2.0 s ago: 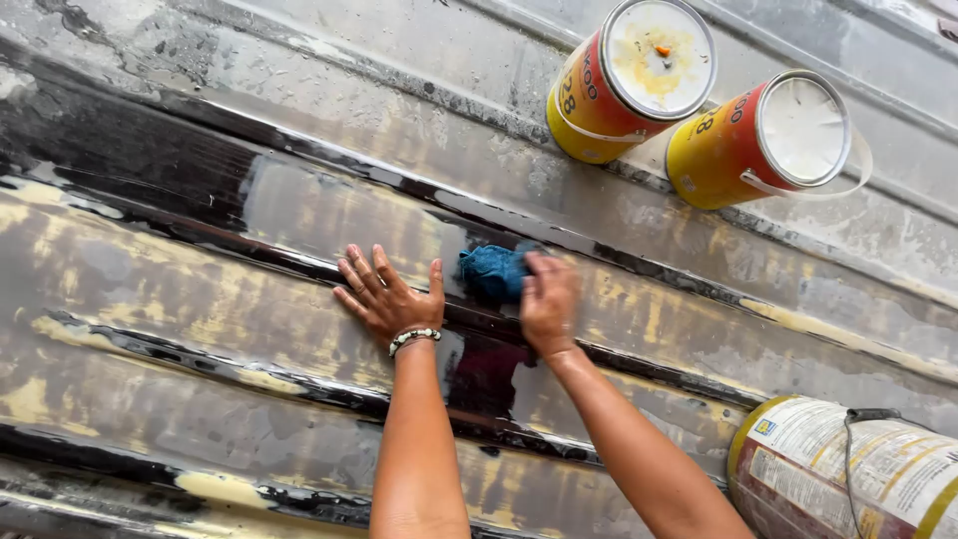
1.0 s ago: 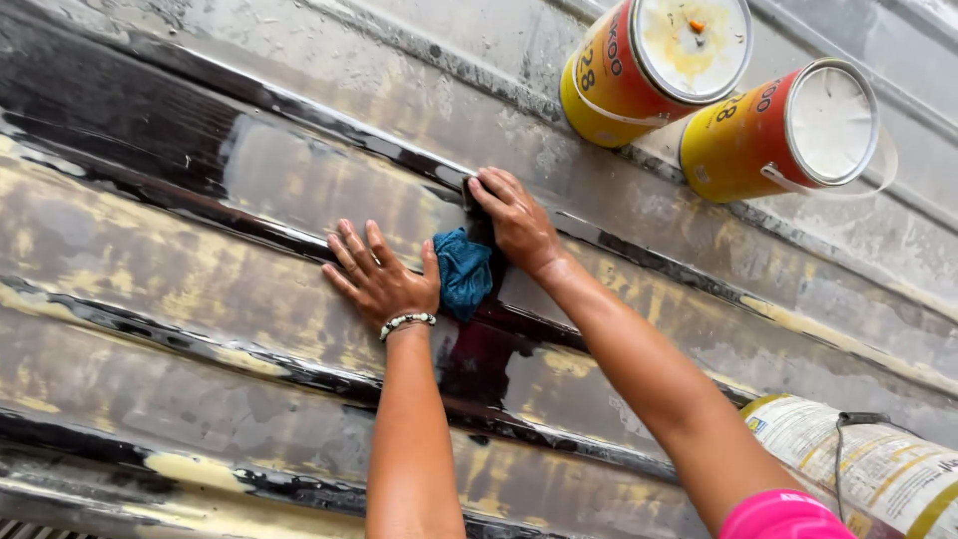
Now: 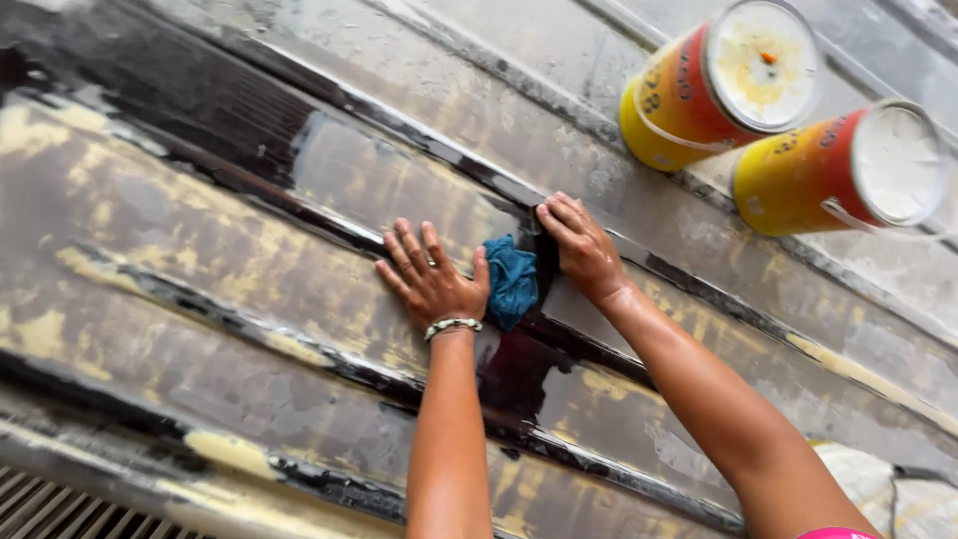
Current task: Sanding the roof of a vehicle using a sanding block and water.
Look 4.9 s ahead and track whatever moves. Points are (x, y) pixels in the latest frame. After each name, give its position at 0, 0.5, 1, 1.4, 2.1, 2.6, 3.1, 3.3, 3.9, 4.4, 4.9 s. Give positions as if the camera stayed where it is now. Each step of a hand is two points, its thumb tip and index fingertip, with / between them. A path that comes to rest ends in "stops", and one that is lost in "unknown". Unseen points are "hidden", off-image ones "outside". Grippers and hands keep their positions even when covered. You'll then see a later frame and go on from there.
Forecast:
black sanding block: (542, 217) (488, 180) (459, 158) (557, 210) (574, 219) (549, 197) (528, 183) (593, 222) (593, 209) (606, 247) (589, 214)
left hand: (478, 245)/(422, 222) (475, 243)/(420, 220) (474, 246)/(421, 220) (476, 247)/(423, 221) (502, 257)/(448, 210) (499, 254)/(451, 210) (499, 252)/(451, 207) (499, 252)/(451, 209) (508, 257)/(460, 209) (562, 300)/(538, 247) (561, 292)/(541, 241)
right hand: (559, 223)/(536, 200) (507, 198)/(485, 174) (480, 176)/(460, 144) (566, 219)/(554, 200) (579, 236)/(574, 211) (548, 211)/(547, 206) (527, 200)/(526, 191) (588, 231)/(586, 221) (593, 219)/(591, 217) (602, 257)/(603, 251) (598, 238)/(590, 225)

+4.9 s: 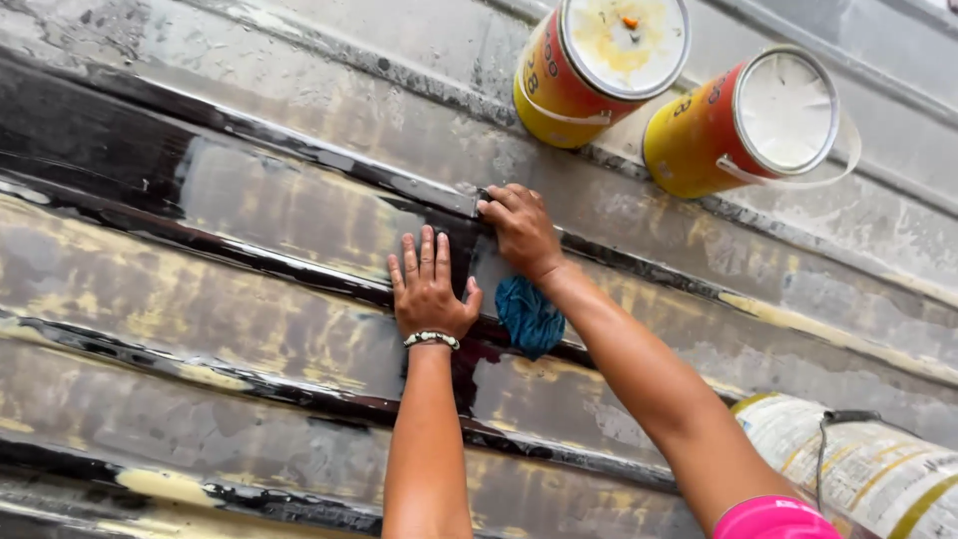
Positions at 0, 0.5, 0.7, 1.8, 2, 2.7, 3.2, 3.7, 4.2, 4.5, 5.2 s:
black sanding block: (486, 199) (506, 212) (546, 228) (422, 190) (512, 229) (364, 170) (386, 179) (475, 203) (502, 225) (478, 207) (571, 260)
right hand: (501, 222)/(489, 209) (516, 231)/(504, 220) (540, 244)/(534, 231) (435, 208)/(429, 197) (511, 239)/(504, 229) (386, 188)/(383, 183) (398, 197)/(393, 189) (483, 228)/(479, 218) (509, 245)/(501, 232) (489, 228)/(484, 217) (556, 269)/(554, 257)

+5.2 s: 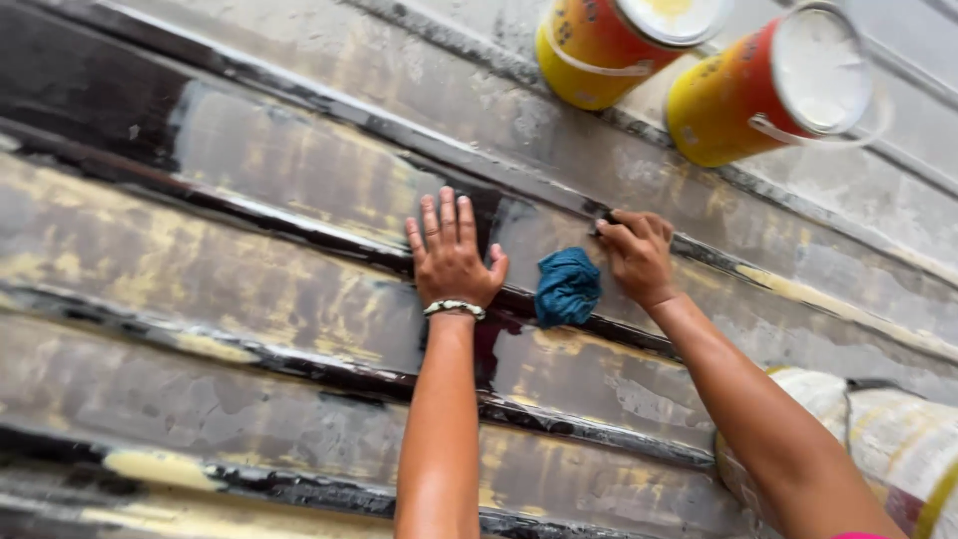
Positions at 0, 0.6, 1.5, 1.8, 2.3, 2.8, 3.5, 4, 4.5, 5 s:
blue cloth rag: (567, 287) (567, 287) (567, 287) (567, 287) (653, 288) (431, 123) (577, 296) (573, 330) stops
black sanding block: (603, 223) (515, 180) (644, 264) (631, 270) (626, 261) (647, 267) stops
left hand: (495, 249)/(462, 197) (492, 250)/(460, 199) (495, 247)/(463, 199) (530, 267)/(481, 207) (654, 303)/(667, 276) (441, 122)/(422, 90) (605, 272)/(590, 208) (600, 245)/(584, 192) (516, 193)/(468, 146) (567, 223)/(556, 180)
right hand: (587, 233)/(586, 221) (520, 189)/(514, 181) (638, 271)/(645, 259) (623, 274)/(638, 258) (623, 283)/(632, 256) (635, 274)/(652, 256) stops

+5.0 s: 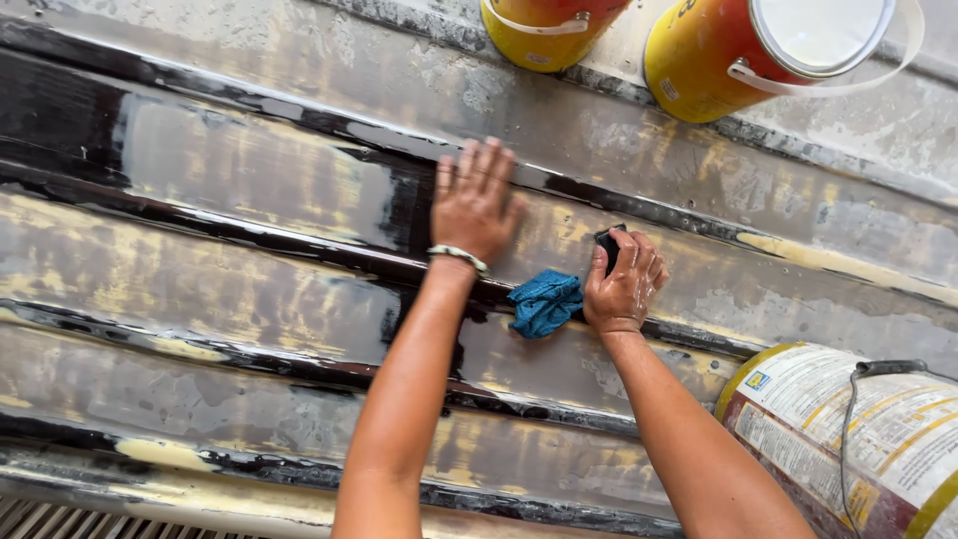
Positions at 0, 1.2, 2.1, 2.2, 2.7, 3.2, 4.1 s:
black sanding block: (609, 244) (618, 244) (617, 247) (618, 247) (618, 241) (541, 204) (462, 164)
left hand: (521, 196)/(506, 148) (541, 247)/(499, 186) (516, 194)/(437, 172) (570, 202)/(498, 168) (389, 214)/(335, 173) (380, 211)/(323, 168) (377, 212)/(321, 170)
right hand: (597, 250)/(614, 232) (606, 248)/(624, 229) (604, 249)/(622, 231) (605, 248)/(622, 230) (608, 244)/(630, 221) (537, 210)/(545, 184) (455, 172)/(461, 155)

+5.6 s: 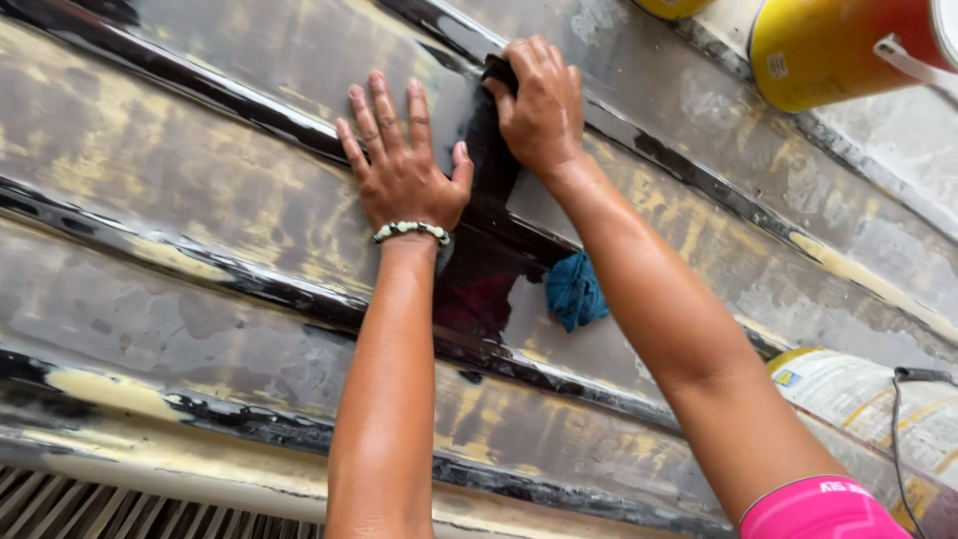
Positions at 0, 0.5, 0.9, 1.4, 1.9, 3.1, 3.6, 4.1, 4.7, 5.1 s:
black sanding block: (501, 75) (514, 80) (502, 57) (527, 56) (733, 196) (707, 210) (702, 192) (682, 180) (699, 165) (765, 232)
left hand: (459, 145)/(409, 80) (459, 144)/(407, 75) (458, 135)/(406, 64) (458, 124)/(408, 51) (499, 132)/(455, 68) (574, 209)/(568, 145) stops
right hand: (501, 86)/(517, 70) (502, 89)/(521, 74) (492, 76)/(509, 55) (513, 67)/(531, 44) (724, 190)/(750, 183) (698, 207)/(716, 196) (691, 188)/(711, 169) (666, 172)/(684, 154) (683, 176)/(697, 158) (749, 225)/(764, 210)

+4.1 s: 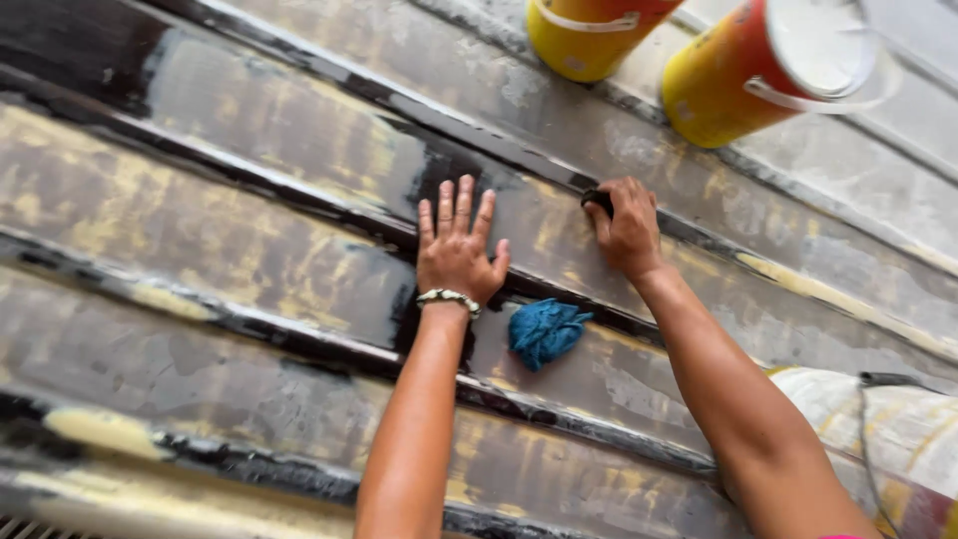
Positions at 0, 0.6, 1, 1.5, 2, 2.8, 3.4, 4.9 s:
black sanding block: (597, 202) (609, 188) (684, 243) (684, 239) (663, 244) (643, 262) (638, 262) (502, 259)
left hand: (504, 237)/(491, 183) (505, 237)/(488, 180) (504, 238)/(488, 183) (504, 240)/(487, 185) (502, 238)/(487, 183) (505, 233)/(481, 174) (508, 299)/(489, 245) (482, 277)/(421, 224)
right hand: (583, 197)/(594, 181) (598, 199)/(605, 183) (670, 239)/(680, 224) (669, 236)/(677, 225) (655, 249)/(662, 237) (629, 260)/(654, 241) (622, 271)/(643, 248) (488, 261)/(489, 255)

